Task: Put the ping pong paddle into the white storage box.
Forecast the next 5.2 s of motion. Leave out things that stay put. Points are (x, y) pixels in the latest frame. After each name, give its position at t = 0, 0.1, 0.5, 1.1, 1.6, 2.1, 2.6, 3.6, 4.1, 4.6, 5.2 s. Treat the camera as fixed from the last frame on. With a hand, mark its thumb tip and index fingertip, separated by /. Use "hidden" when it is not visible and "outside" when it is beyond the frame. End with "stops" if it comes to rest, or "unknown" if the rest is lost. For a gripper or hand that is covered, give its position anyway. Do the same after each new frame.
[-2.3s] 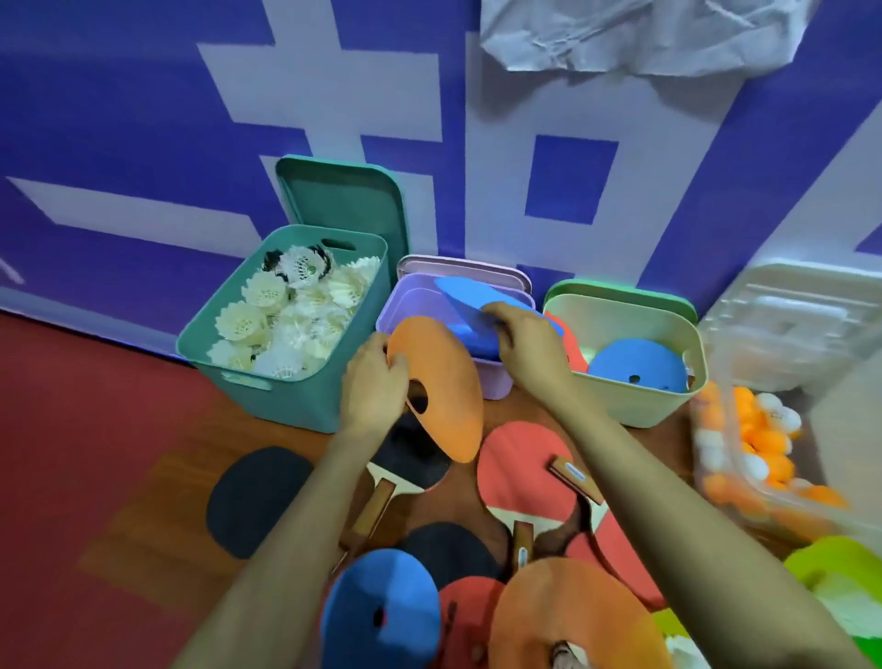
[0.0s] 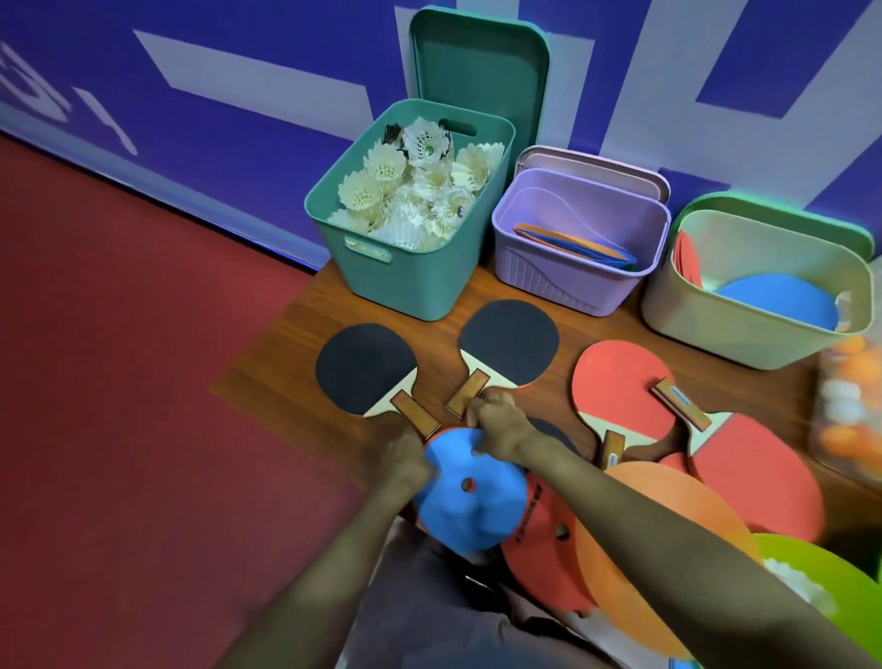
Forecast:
flat blue marker disc: (470, 490) (470, 486) (560, 353) (720, 297) (772, 236) (800, 257) (810, 284) (781, 303) stops
flat red marker disc: hidden hidden hidden hidden (767, 176) (706, 236) (727, 263) (690, 269) stops
black ping pong paddle: (368, 371) (368, 371) (368, 371) (368, 371) (368, 371) (368, 371) (368, 371) (368, 371) (366, 370) (362, 365) (707, 305)
black ping pong paddle: (507, 345) (507, 345) (507, 345) (507, 345) (507, 345) (507, 345) (507, 345) (507, 345) (510, 339) (514, 332) outside
left hand: (438, 472)/(426, 462) (435, 462)/(422, 455) (517, 329)/(526, 337) (716, 257)/(713, 255) (777, 200)/(780, 201) (728, 217)/(726, 213) (705, 227)/(708, 211) (579, 316)/(587, 306) (421, 391)/(383, 377) (416, 395)/(387, 388) (769, 390)/(754, 364)

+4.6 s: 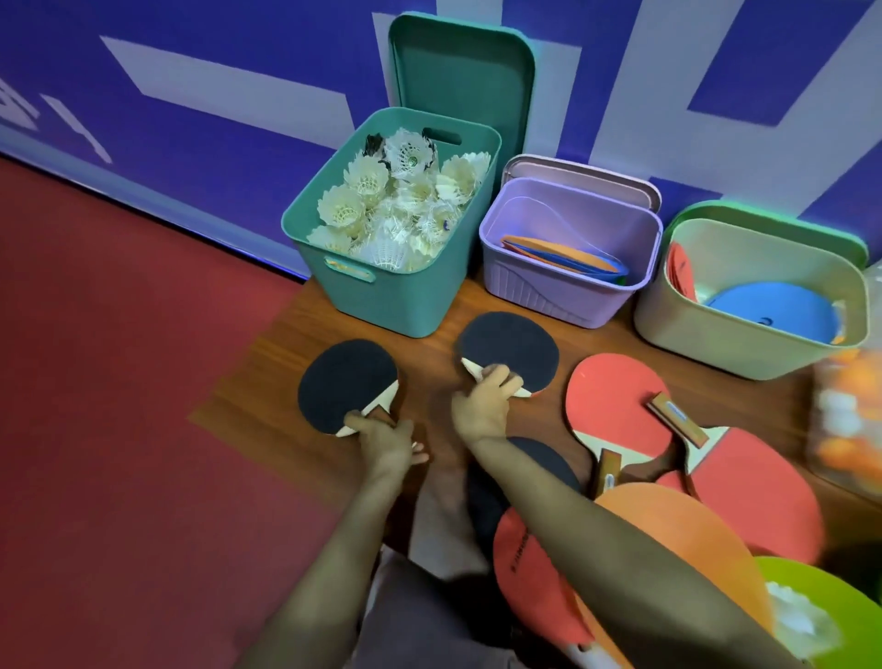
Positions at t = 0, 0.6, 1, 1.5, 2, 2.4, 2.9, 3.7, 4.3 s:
black ping pong paddle: (349, 388) (745, 343) outside outside outside outside outside outside outside
black ping pong paddle: (506, 353) outside outside outside outside outside outside outside hidden
white shuttlecock: (778, 616) (778, 616) (778, 616) (778, 616) (778, 616) (778, 616) (778, 616) (778, 616) (777, 635)
left hand: (406, 420)/(376, 413) (775, 423)/(760, 396) outside outside outside outside outside outside (841, 649)/(826, 616)
right hand: (465, 398)/(480, 376) (880, 455)/outside outside outside outside outside outside outside outside

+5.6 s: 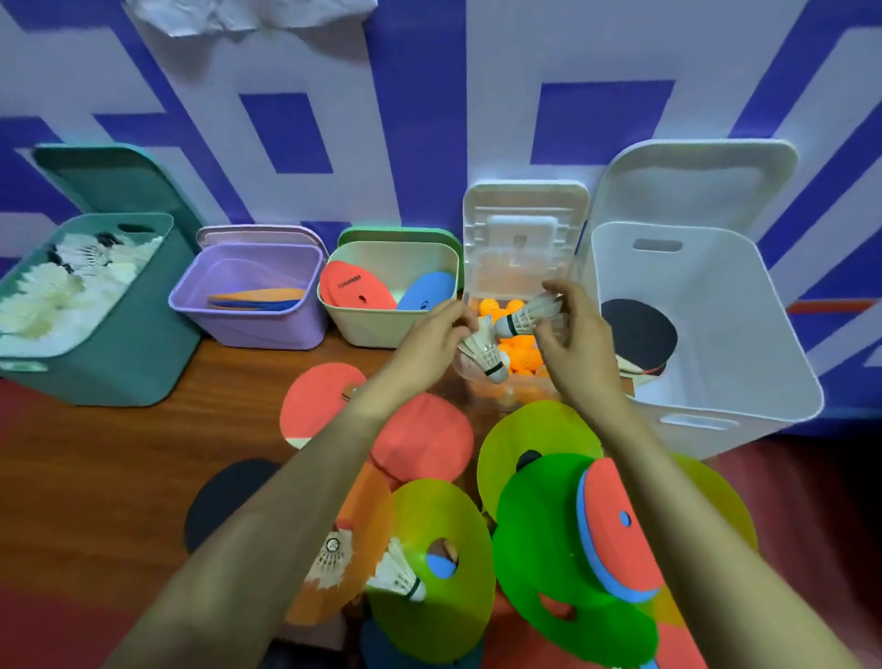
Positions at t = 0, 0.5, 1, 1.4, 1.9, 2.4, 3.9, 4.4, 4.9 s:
white shuttlecock: (529, 317) (479, 291) (450, 308) (344, 306) (167, 247) (84, 277) hidden hidden hidden
white shuttlecock: (484, 352) (452, 336) (451, 346) (314, 326) (130, 274) hidden hidden hidden hidden
white ping pong ball: hidden (428, 337) (428, 337) (428, 337) (428, 337) (428, 337) hidden hidden (362, 409)
left hand: (461, 328)/(471, 327) (402, 328)/(424, 317) (425, 336)/(417, 317) (278, 328)/(265, 308) (55, 274)/(48, 251) (60, 307)/(53, 287) (369, 398)/(377, 379) unknown
right hand: (546, 320)/(542, 283) (496, 294)/(489, 275) (458, 311)/(452, 297) (356, 310)/(345, 297) (174, 247)/(165, 235) (80, 276)/(73, 252) unknown

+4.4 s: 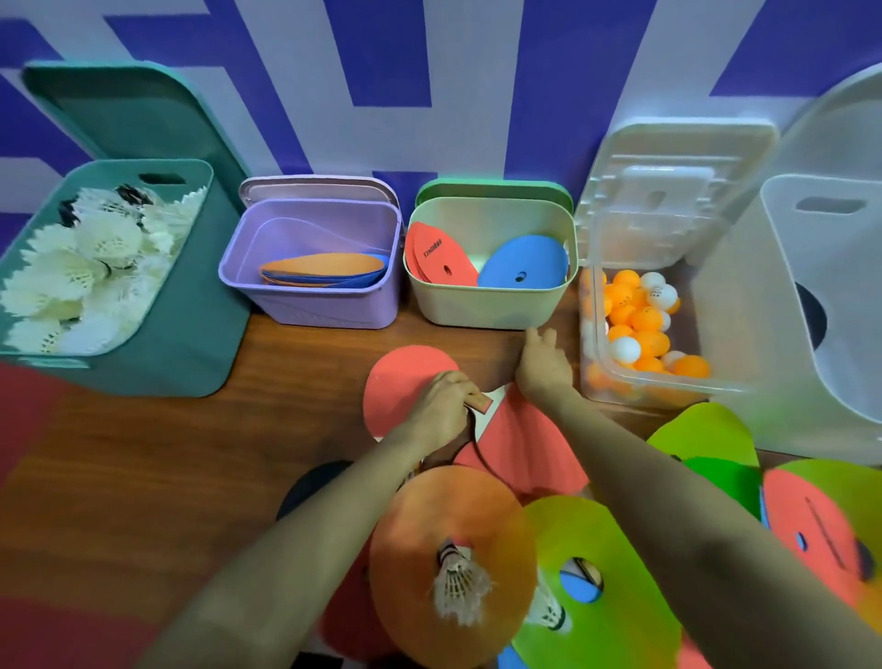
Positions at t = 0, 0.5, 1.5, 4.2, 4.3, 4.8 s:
frayed white shuttlecock: (460, 584) (463, 585) (441, 311) hidden hidden hidden
white shuttlecock: (547, 607) (547, 607) hidden (535, 605) (536, 592) (565, 537)
right hand: (534, 353)/(531, 336) (495, 433)/(494, 408) (458, 343)/(447, 272) (535, 614)/(540, 544) (532, 603)/(545, 544) (575, 557)/(573, 532)

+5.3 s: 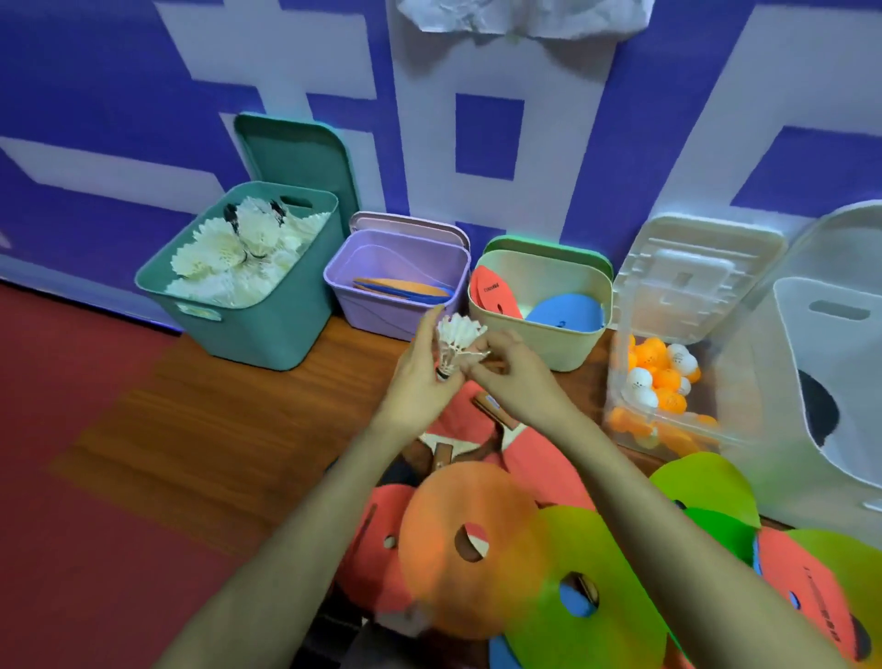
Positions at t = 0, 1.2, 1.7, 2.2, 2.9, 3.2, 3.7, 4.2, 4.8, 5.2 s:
orange disc cone: (473, 546) (473, 546) (473, 546) (473, 546) (473, 546) (473, 546) (471, 541) (485, 445) (468, 396) (394, 278)
yellow-green disc cone: (582, 590) (582, 590) (582, 590) (582, 590) (582, 590) (582, 590) (582, 590) (582, 590) (541, 453) (474, 288)
left hand: (466, 365)/(441, 307) (227, 259)/(226, 251) (260, 253)/(256, 221) (247, 254)/(247, 249) (291, 251)/(299, 239) (430, 353)/(435, 341) (471, 470)/(461, 453) (449, 389)/(454, 375) (416, 373)/(417, 364) (366, 301)/(361, 279)
right hand: (463, 363)/(463, 359) (267, 240)/(282, 254) (287, 188)/(287, 203) (256, 218)/(277, 248) (317, 239)/(313, 236) (469, 348)/(465, 343) (525, 456)/(527, 444) (566, 423)/(562, 419) (563, 394)/(562, 393) (537, 278)/(527, 236)

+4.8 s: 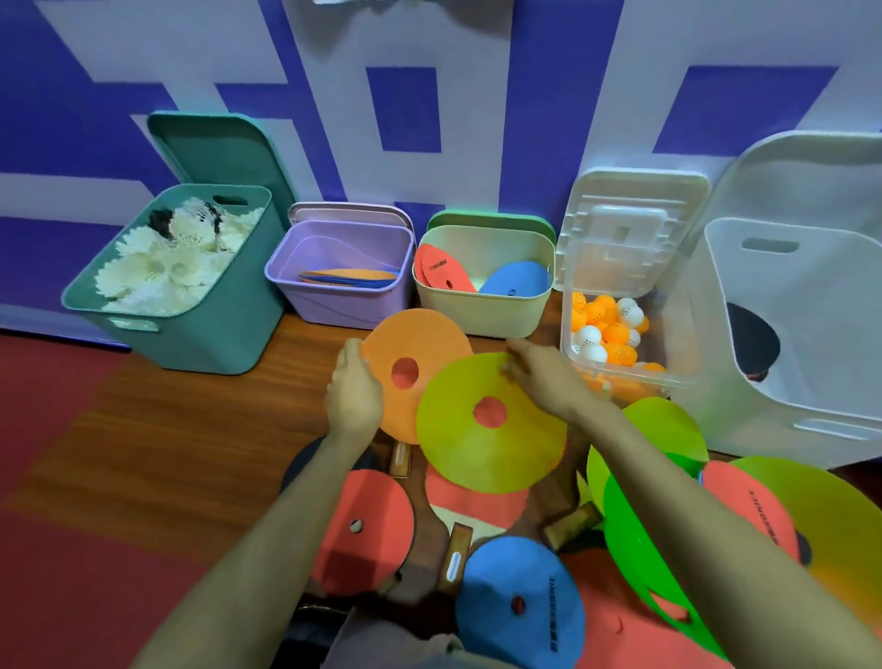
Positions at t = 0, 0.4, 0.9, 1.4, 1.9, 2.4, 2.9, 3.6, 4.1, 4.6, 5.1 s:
orange disc cone: (411, 372) (329, 267) (338, 257) (353, 276) (345, 276) (345, 276) (345, 276) hidden hidden hidden hidden
yellow-green disc cone: (491, 419) (400, 260) (356, 215) (345, 261) (347, 271) stops
red ping pong paddle: (410, 382) (410, 382) (410, 382) (410, 382) (410, 382) (408, 382) (421, 349) (477, 200) (632, 235) (727, 239) (784, 289)
red ping pong paddle: (511, 426) (511, 426) (511, 426) (511, 426) (511, 426) (518, 425) (483, 381) (536, 185) (808, 202) (783, 299) (803, 340)
left hand: (358, 357)/(359, 349) (302, 292)/(296, 270) (303, 241)/(306, 247) (305, 254)/(313, 269) (403, 362)/(390, 346) (416, 436)/(384, 408) (419, 391)/(383, 358) (489, 245)/(455, 214) (621, 274)/(601, 242) (716, 275)/(700, 247) (792, 312)/(761, 283)
right hand: (505, 359)/(504, 358) (465, 246)/(451, 206) (397, 224)/(396, 222) (366, 243)/(380, 244) (446, 334)/(451, 337) (458, 383)/(459, 371) (471, 334)/(474, 316) (558, 249)/(537, 210) (804, 276)/(782, 237) (765, 348)/(745, 337) (847, 302)/(829, 307)

